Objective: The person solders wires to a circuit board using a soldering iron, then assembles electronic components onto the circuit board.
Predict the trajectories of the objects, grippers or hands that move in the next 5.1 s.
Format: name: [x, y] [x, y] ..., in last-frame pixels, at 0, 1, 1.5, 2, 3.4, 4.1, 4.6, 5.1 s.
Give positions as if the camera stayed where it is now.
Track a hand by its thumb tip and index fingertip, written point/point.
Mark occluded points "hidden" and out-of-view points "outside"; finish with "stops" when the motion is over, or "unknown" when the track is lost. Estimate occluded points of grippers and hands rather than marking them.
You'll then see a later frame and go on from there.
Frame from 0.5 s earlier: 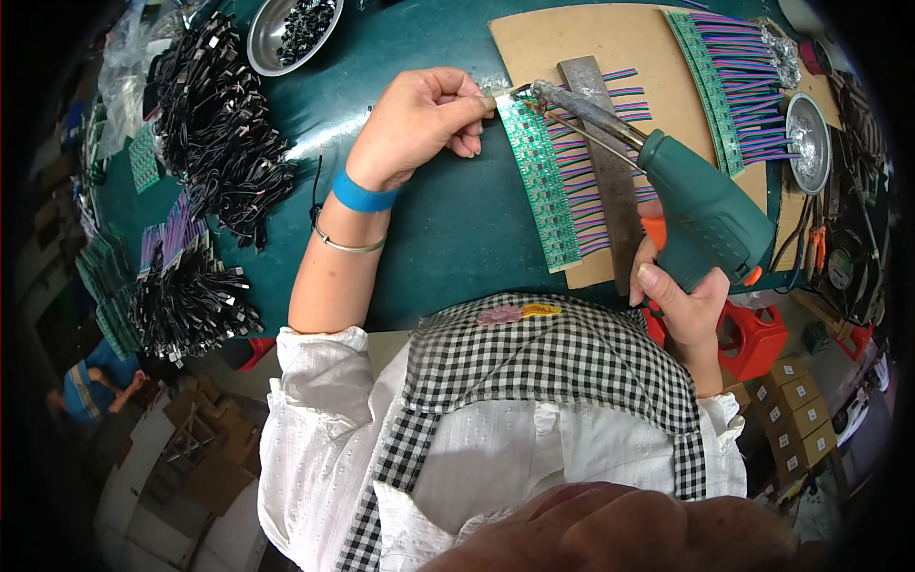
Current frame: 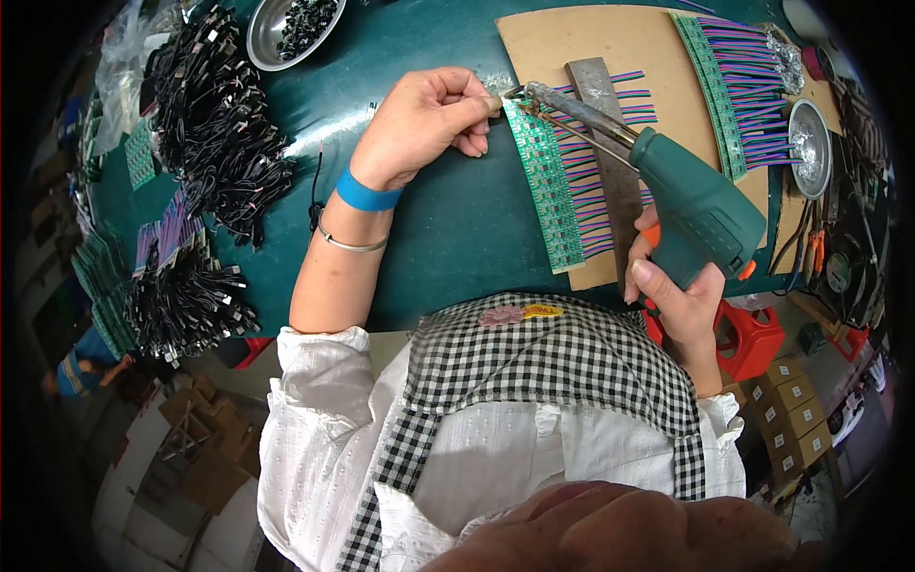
green soldering gun: [688, 199] [725, 209] [741, 204] [739, 200] [720, 195] [696, 214] [690, 207] [695, 216]
small black electronic component: hidden hidden hidden [410, 122] [507, 123] stops
left hand: [495, 98]/[491, 113] [503, 99]/[499, 112] [471, 93]/[475, 99] [403, 115]/[391, 102] [497, 116]/[500, 120] stops
right hand: [636, 263]/[647, 209] [665, 269]/[675, 216] [685, 270]/[691, 200] [684, 272]/[694, 197] [649, 256]/[669, 187] [643, 281]/[652, 223] [640, 273]/[655, 219] [637, 283]/[653, 237]

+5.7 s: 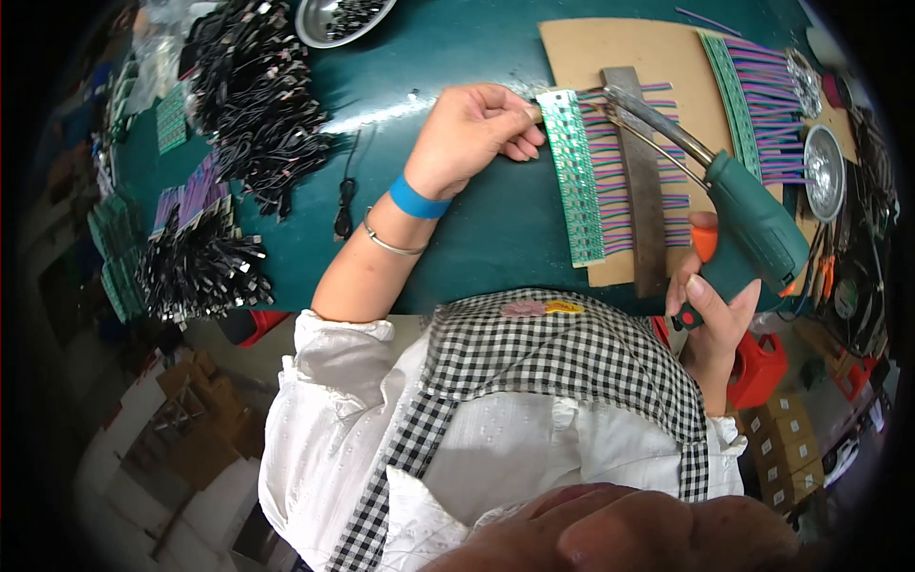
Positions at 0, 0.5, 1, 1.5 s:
green soldering gun: [749, 214] [754, 207] [724, 188] [718, 197]
small black electronic component: [415, 92] [426, 92] [505, 151] [617, 260]
left hand: [534, 112]/[539, 118] [425, 94]/[410, 89] [638, 284]/[652, 268] [605, 271]/[599, 256]
right hand: [696, 273]/[705, 211] [697, 275]/[708, 209] [655, 264]/[672, 185] [634, 253]/[663, 191]

